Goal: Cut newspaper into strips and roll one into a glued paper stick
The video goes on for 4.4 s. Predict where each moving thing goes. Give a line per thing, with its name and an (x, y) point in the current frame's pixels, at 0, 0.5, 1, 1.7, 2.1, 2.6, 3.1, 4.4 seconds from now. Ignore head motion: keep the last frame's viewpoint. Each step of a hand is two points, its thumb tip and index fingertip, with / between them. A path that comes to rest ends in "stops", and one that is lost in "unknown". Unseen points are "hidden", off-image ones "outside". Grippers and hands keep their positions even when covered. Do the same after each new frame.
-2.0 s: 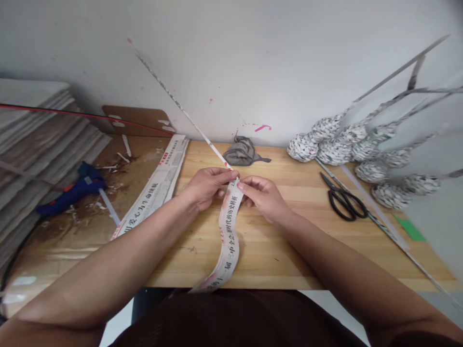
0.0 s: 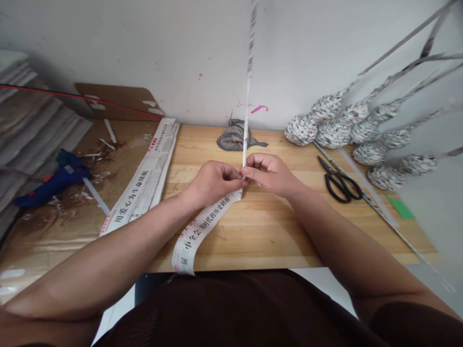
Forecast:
newspaper strip rolled into a thin stick: (245, 138) (250, 139) (250, 140) (220, 133) (219, 133) (217, 132) (243, 135) (198, 135)
left hand: (247, 182)/(240, 190) (250, 187)/(243, 192) (254, 195)/(252, 193) (242, 171)/(239, 169) (239, 170)/(237, 171) (238, 167)/(234, 171) (248, 181)/(246, 183) (234, 154)/(234, 155)
right hand: (239, 171)/(246, 174) (244, 173)/(240, 174) (244, 176)/(249, 176) (233, 177)/(237, 181) (232, 179)/(241, 184) (232, 176)/(242, 187) (244, 165)/(237, 166) (236, 168)/(246, 171)

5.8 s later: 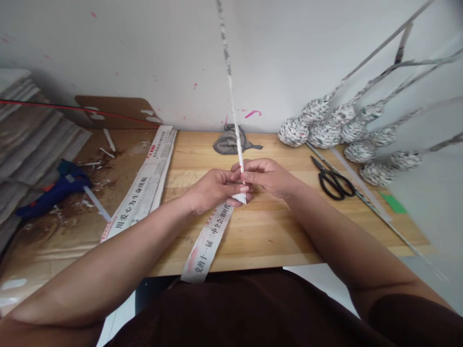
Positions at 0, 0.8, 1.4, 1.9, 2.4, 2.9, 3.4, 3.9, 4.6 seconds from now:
newspaper strip rolled into a thin stick: (238, 138) (243, 140) (250, 133) (231, 128) (231, 128) (240, 135) (247, 134) stops
left hand: (253, 190)/(252, 189) (253, 193)/(255, 196) (251, 192)/(257, 197) (245, 177)/(249, 181) (247, 180)/(250, 184) (251, 194)/(251, 196) (252, 198)/(257, 202) (250, 197)/(253, 203) (248, 199)/(250, 203)
right hand: (239, 176)/(232, 179) (240, 176)/(241, 181) (242, 180)/(241, 182) (230, 143)/(231, 148) (236, 163)/(225, 170) (237, 175)/(237, 181) (238, 183)/(246, 184) (239, 182)/(244, 184) (241, 188)/(244, 187)

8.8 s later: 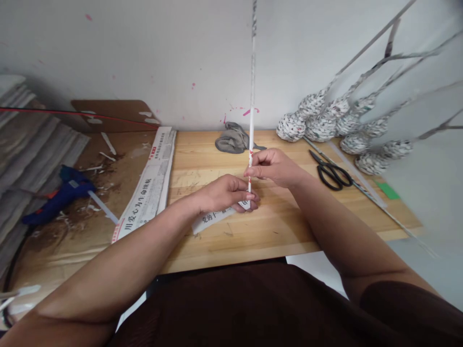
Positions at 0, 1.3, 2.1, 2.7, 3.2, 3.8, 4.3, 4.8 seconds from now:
newspaper strip rolled into a thin stick: (252, 120) (252, 115) (261, 119) (267, 117) (270, 118) (271, 114) (286, 107) (329, 114)
left hand: (258, 197)/(260, 203) (256, 196)/(257, 203) (256, 198)/(257, 204) (254, 197)/(256, 203) (251, 196)/(255, 202) (256, 199)/(256, 204) (252, 199)/(251, 203) (235, 162)/(233, 159)
right hand: (245, 173)/(252, 176) (244, 176)/(245, 178) (246, 175)/(252, 175) (247, 171)/(250, 173) (248, 171)/(249, 172) (251, 167)/(249, 171) (253, 165)/(255, 166) (266, 138)/(269, 148)

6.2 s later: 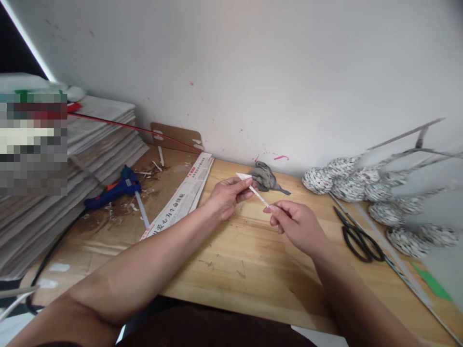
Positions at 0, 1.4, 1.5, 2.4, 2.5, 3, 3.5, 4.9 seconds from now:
newspaper strip rolled into a thin stick: (279, 217) (268, 313) (262, 329) (222, 332) (215, 331) (203, 346) (188, 337) (149, 331)
blue hot glue gun: (117, 190) (117, 190) (117, 190) (117, 190) (117, 190) (117, 190) (117, 190) (100, 194)
left hand: (253, 179)/(251, 182) (218, 206)/(216, 205) (212, 212)/(208, 209) (171, 225)/(171, 222) (166, 227)/(165, 225) (154, 239)/(152, 236) (146, 240)/(146, 237) (87, 263)/(81, 262)
right hand: (270, 207)/(266, 212) (233, 237)/(231, 247) (225, 244)/(224, 256) (184, 257)/(192, 269) (178, 260)/(188, 271) (142, 237)/(154, 230) (146, 231)/(145, 234) (106, 192)/(109, 194)

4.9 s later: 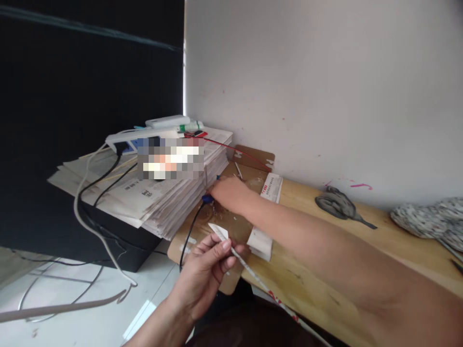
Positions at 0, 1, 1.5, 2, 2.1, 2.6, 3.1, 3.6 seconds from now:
newspaper strip rolled into a thin stick: (291, 312) (300, 321) (298, 324) (301, 309) (303, 310) (294, 301) (286, 299) (282, 298)
blue hot glue gun: (210, 196) (249, 198) (240, 182) (287, 193) (290, 198) (285, 199) (277, 198) (269, 207)
left hand: (230, 244)/(225, 242) (231, 244)/(230, 240) (231, 244)/(228, 241) (244, 230)/(241, 228) (245, 231)/(241, 229) (236, 223)/(232, 221) (231, 225)/(225, 222) (237, 216)/(233, 211)
right hand: (218, 195)/(216, 197) (238, 214)/(249, 219) (241, 200)/(238, 201) (286, 213)/(281, 208) (290, 217)/(284, 212) (290, 211)/(289, 221) (285, 201)/(277, 219) (279, 206)/(271, 225)

